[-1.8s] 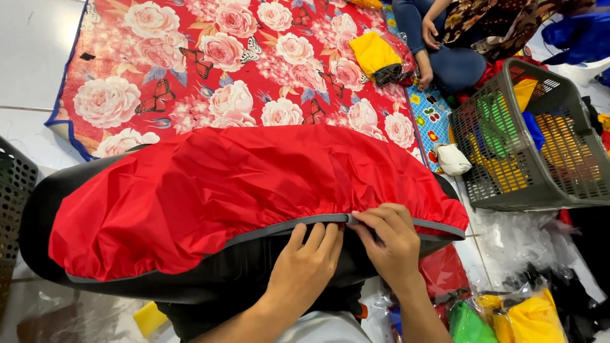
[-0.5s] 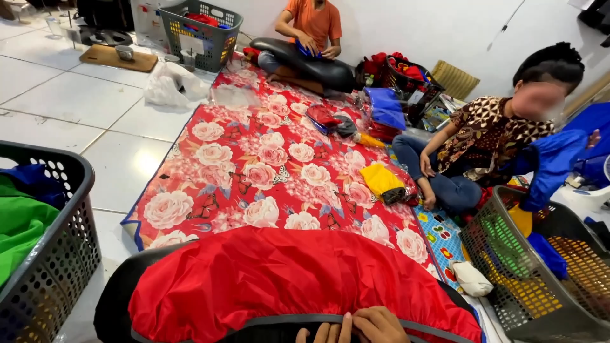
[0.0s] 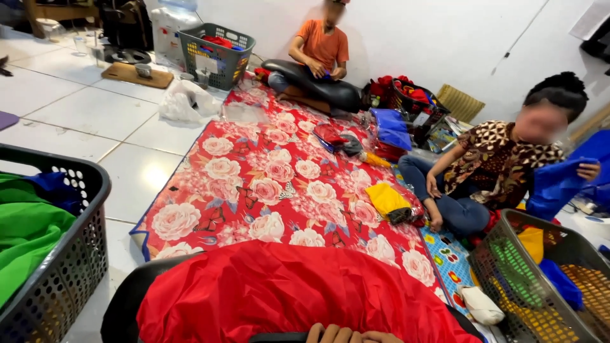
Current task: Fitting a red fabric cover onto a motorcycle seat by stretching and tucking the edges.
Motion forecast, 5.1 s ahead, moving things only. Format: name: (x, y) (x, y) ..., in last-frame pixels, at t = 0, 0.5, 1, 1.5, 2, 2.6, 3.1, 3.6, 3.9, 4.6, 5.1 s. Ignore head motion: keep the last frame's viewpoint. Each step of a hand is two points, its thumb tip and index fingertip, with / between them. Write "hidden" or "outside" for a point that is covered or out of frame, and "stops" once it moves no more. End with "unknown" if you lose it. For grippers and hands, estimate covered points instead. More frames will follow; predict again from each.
red fabric seat cover with gray trim: (299, 283) (296, 282) (297, 281) (300, 288) (299, 281) (292, 278) (285, 282) (297, 280) (297, 279) stops

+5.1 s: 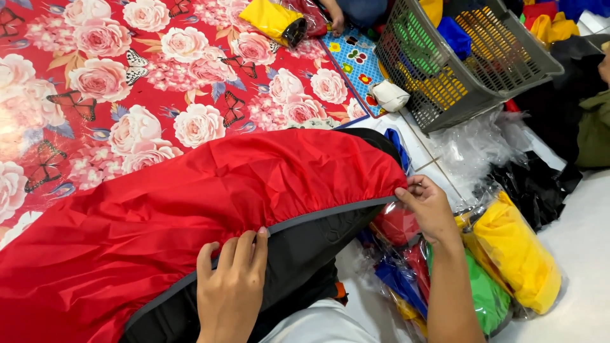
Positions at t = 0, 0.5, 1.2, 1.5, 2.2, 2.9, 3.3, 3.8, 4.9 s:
red fabric seat cover with gray trim: (186, 210) (189, 214) (211, 190) (215, 191) (220, 181) (218, 176) (226, 171) (235, 181) (179, 169)
left hand: (254, 252)/(258, 229) (258, 249)/(262, 226) outside outside outside outside outside outside outside
right hand: (399, 192)/(402, 185) (409, 188)/(412, 183) (278, 259)/(287, 258) (197, 298)/(179, 301) (205, 279)/(186, 281) (208, 270)/(189, 272) (227, 260)/(211, 260) (220, 296)/(202, 294) unknown

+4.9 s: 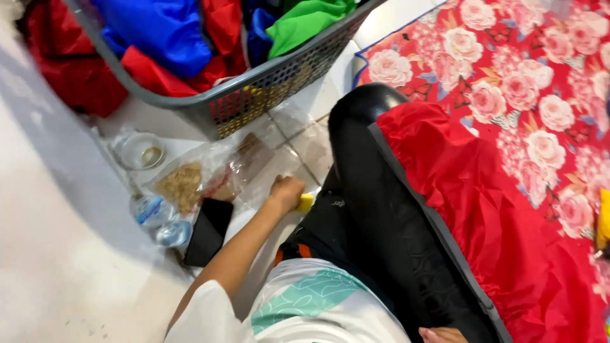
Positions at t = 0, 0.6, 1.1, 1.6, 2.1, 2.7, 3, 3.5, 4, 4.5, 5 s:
red fabric seat cover with gray trim: (491, 210) (491, 210) (446, 223) (442, 214) (443, 219) (448, 221) (455, 224) (458, 228) (452, 222) (443, 226) (460, 226)
yellow sponge: (304, 202) (454, 319) outside (609, 329) (595, 299) (546, 284) outside (564, 260) (524, 266) (523, 227) (514, 225)
left hand: (294, 197)/(296, 195) (448, 315)/(463, 296) outside outside outside outside outside (466, 307)/(496, 296) (457, 302)/(479, 296) (459, 292)/(479, 281) (463, 279)/(484, 267)

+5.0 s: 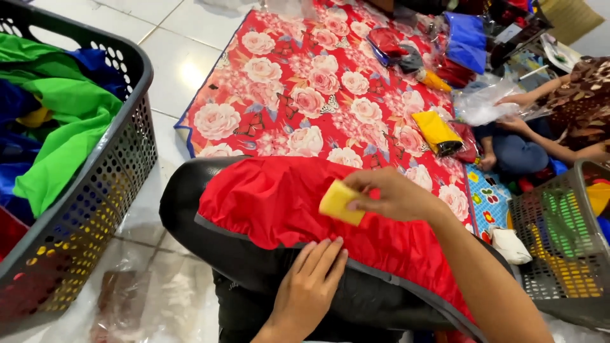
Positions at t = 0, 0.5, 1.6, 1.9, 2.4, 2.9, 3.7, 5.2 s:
red fabric seat cover with gray trim: (329, 210) (328, 197) (331, 205) (329, 202) (325, 202) (328, 200) (340, 200) (350, 209)
yellow sponge: (342, 202) (331, 213) (295, 166) (284, 154) (275, 168) (288, 118) (293, 113) (458, 210)
left hand: (340, 274)/(345, 251) (331, 267)/(338, 243) (308, 263)/(317, 234) (305, 260)/(314, 233) (306, 257)/(312, 235) (308, 258)/(314, 233) (293, 233)/(289, 206) (389, 275)/(399, 265)
right hand: (358, 194)/(348, 178) (342, 197)/(330, 186) (306, 173)/(294, 161) (294, 152)/(285, 136) (280, 148)/(267, 140) (294, 129)/(284, 119) (300, 123)/(296, 106) (461, 223)/(459, 211)

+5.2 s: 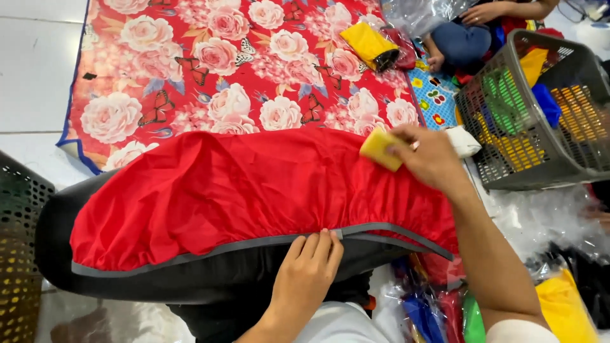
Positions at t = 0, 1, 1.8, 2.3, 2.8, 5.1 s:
red fabric seat cover with gray trim: (267, 191) (296, 181) (274, 182) (268, 183) (268, 178) hidden
yellow sponge: (383, 149) (495, 201) (491, 202) (453, 223) (483, 205) hidden
left hand: (327, 247)/(333, 234) (388, 244)/(400, 234) (396, 250)/(400, 236) (401, 248)/(406, 239) (398, 247)/(411, 236) (280, 264)/(283, 250)
right hand: (389, 162)/(385, 149) (489, 213)/(498, 200) (491, 215)/(503, 191) (470, 234)/(456, 208) (489, 217)/(487, 194) unknown

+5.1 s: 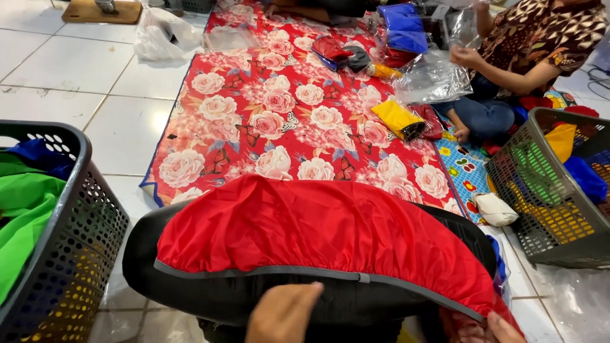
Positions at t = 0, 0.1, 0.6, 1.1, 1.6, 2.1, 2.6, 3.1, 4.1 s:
red fabric seat cover with gray trim: hidden (325, 231) (328, 221) (360, 226) (356, 226) (307, 227) (297, 222) (266, 232) (257, 235)
left hand: (304, 297)/(307, 283) (369, 311)/(377, 294) (383, 284)/(384, 278) (385, 293)/(388, 279) (371, 292)/(378, 266) (378, 297)/(381, 276) (375, 285)/(374, 260) (312, 319)/(310, 313) (218, 278)/(189, 270)

